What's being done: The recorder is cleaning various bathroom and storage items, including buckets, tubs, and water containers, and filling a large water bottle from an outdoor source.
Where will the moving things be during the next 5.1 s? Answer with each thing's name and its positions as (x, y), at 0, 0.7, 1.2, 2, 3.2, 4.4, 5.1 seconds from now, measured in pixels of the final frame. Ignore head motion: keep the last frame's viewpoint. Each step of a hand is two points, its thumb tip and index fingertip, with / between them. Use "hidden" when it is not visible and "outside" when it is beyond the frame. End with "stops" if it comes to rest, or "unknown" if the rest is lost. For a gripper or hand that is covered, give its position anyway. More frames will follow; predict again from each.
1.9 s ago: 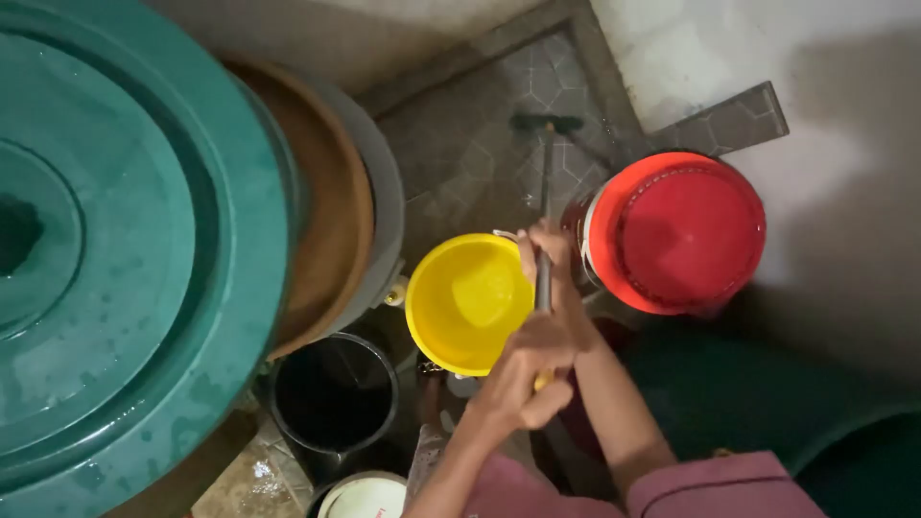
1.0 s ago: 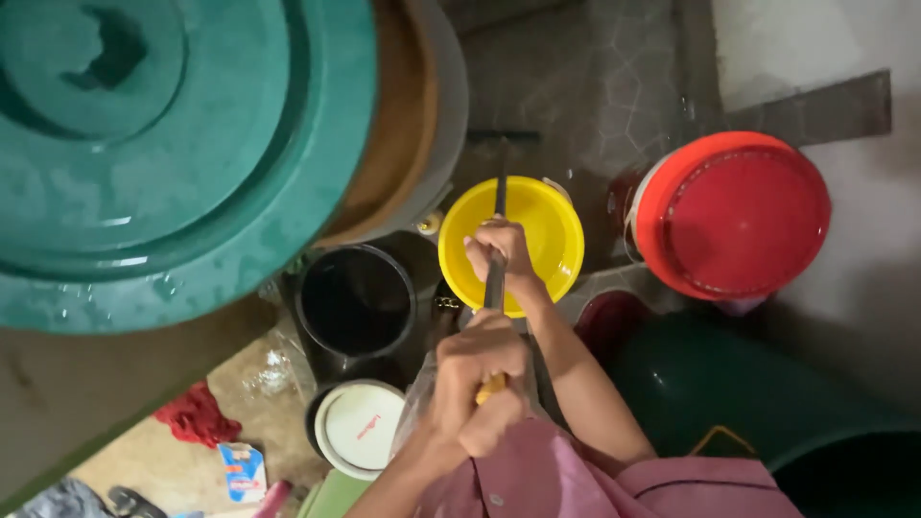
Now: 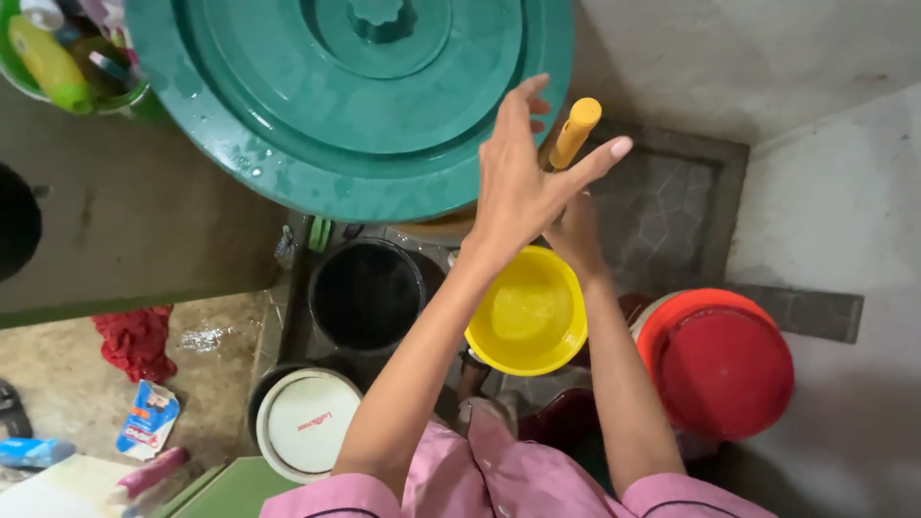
mint green water dipper: hidden outside outside outside (518, 297) (836, 220) (764, 234)
left hand: (620, 149)/(538, 78) outside outside (132, 487)/(98, 494) (467, 317)/(452, 306) (584, 238)/(571, 229) (548, 244)/(537, 237)
right hand: (524, 199)/(538, 170) (400, 261)/(420, 232) (207, 287)/(200, 268) (303, 351)/(236, 346) (501, 329)/(506, 325) (808, 233)/(804, 233) (718, 248)/(724, 246)

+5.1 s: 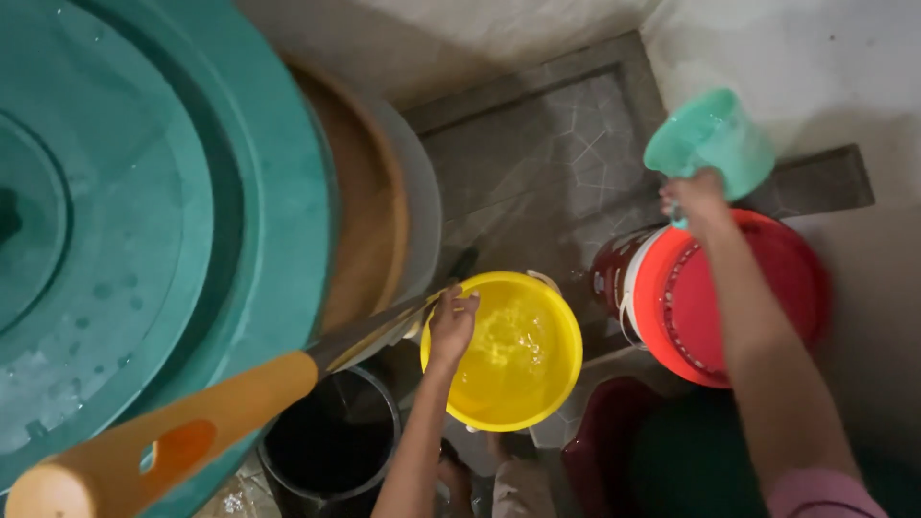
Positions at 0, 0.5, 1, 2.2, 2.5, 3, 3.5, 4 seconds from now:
mint green water dipper: (709, 147) (605, 70) (510, 312) (731, 207) (701, 149) (613, 265) (198, 494) hidden
left hand: (474, 295)/(461, 287) (475, 300)/(462, 294) (464, 345)/(454, 340) (482, 348)/(467, 340) (472, 342)/(457, 336) (454, 373)/(438, 362) outside outside
right hand: (666, 185)/(672, 178) (579, 194)/(591, 156) (541, 369)/(539, 358) (680, 285)/(690, 278) (660, 256)/(670, 234) (591, 383)/(598, 361) outside outside

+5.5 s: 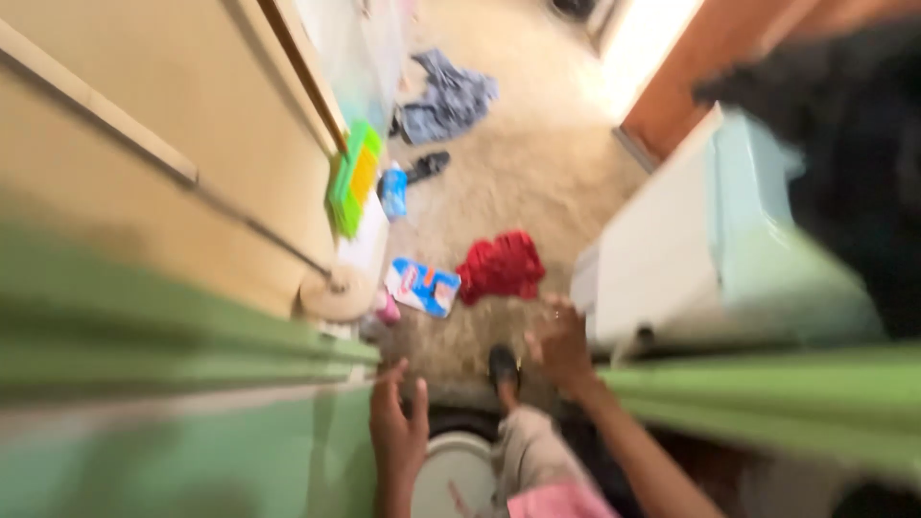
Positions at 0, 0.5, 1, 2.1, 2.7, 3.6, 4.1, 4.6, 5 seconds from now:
lower wooden door panel: (705, 72) (705, 72) (705, 72) (705, 72) (834, 60) (889, 133) outside stops
left hand: (418, 370)/(399, 350) (515, 181)/(499, 156) (484, 110)/(468, 91) outside outside outside outside outside outside
right hand: (528, 335)/(535, 319) (571, 191)/(580, 178) (547, 97)/(557, 78) outside outside outside outside outside outside

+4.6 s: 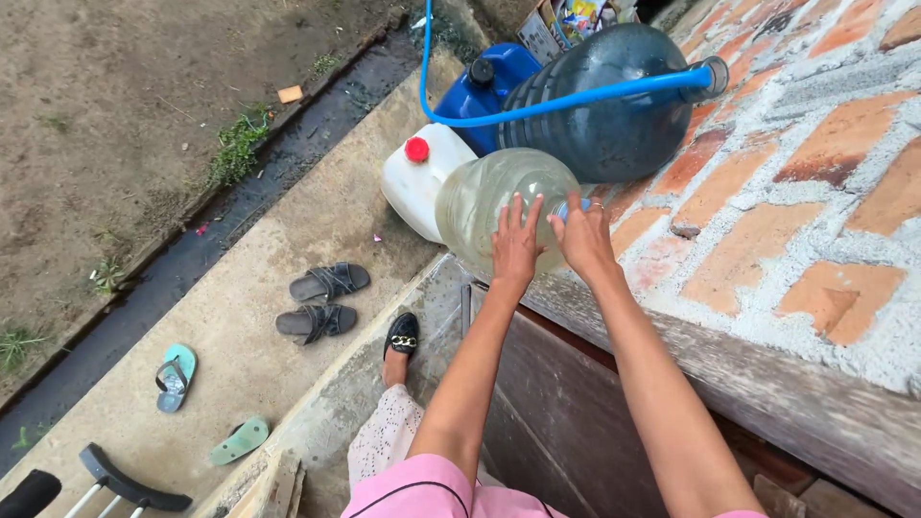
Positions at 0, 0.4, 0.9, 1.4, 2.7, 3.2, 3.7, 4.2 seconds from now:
light blue bottle cap: (573, 210) (569, 219) (592, 224) (588, 220) (580, 224) stops
blue water hose: (525, 112) (525, 112) (525, 112) (541, 104) (549, 97) (556, 88) (559, 86) (576, 81)
left hand: (545, 249)/(541, 194) (543, 248)/(543, 193) (616, 127)/(612, 78) (674, 87)/(691, 57) (667, 87)/(645, 75) (669, 82)/(653, 64) (663, 82)/(649, 69) (567, 135)/(556, 78)
right hand: (551, 219)/(568, 192) (575, 240)/(554, 202) (578, 249)/(567, 210) (561, 244)/(558, 222) (558, 238)/(555, 210) (559, 236)/(556, 207) (560, 236)/(557, 207) (560, 238)/(559, 214)

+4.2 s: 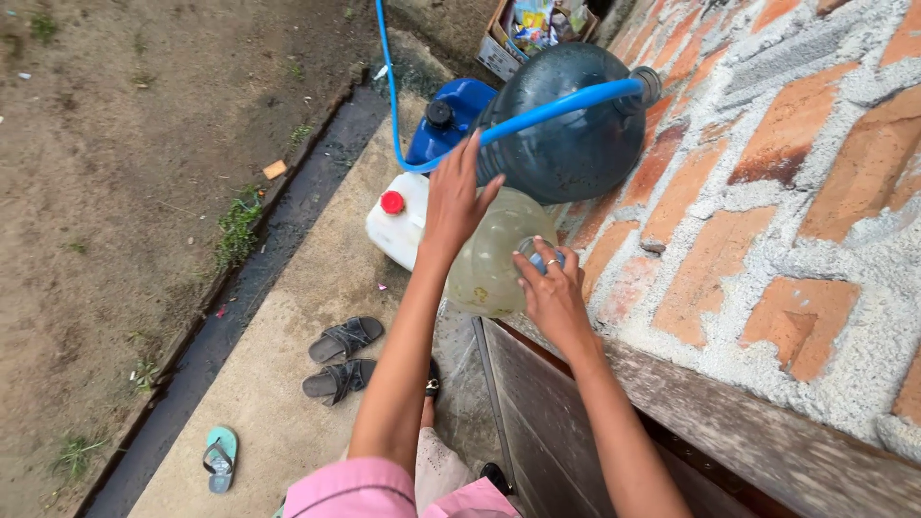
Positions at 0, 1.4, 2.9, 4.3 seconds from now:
light blue bottle cap: (545, 263) (546, 351) (544, 351) (528, 281)
blue water hose: (489, 135) (489, 135) (489, 135) (482, 114)
left hand: (502, 181)/(473, 131) (499, 331)/(473, 283) (453, 313)/(433, 269) (564, 89)/(585, 52)
right hand: (522, 282)/(516, 258) (528, 366)/(529, 334) (526, 363)/(533, 329) (509, 294)/(510, 248)

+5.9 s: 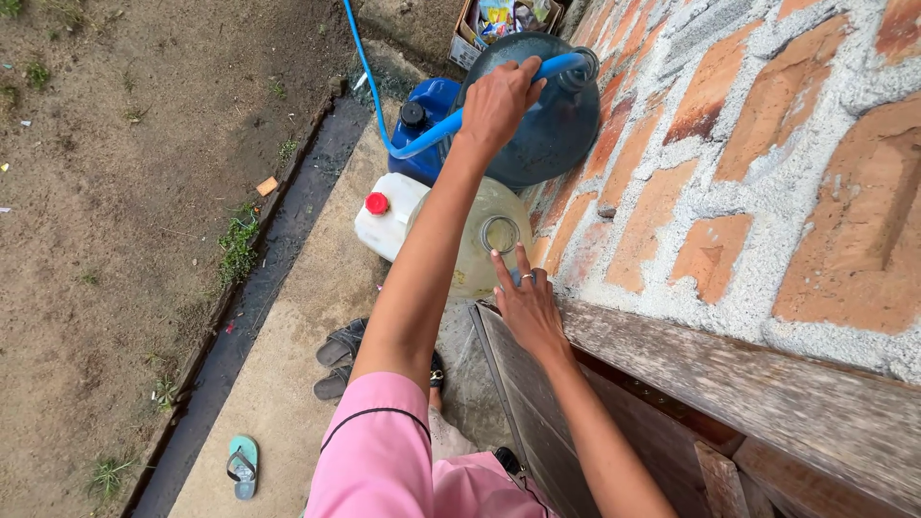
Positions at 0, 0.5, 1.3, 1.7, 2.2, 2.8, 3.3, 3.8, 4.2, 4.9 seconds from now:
blue water hose: (437, 132) (437, 136) (437, 136) (436, 135) (435, 136) (432, 141) (428, 147) (382, 185) (343, 228) (398, 231)
left hand: (544, 80)/(535, 68) (539, 84)/(530, 72) (535, 88)/(525, 77) (530, 89)/(521, 75) (528, 92)/(521, 74) (531, 91)/(523, 73) (518, 100)/(512, 80) (474, 162)/(472, 133) (430, 237)/(435, 216) (476, 233)/(474, 223)

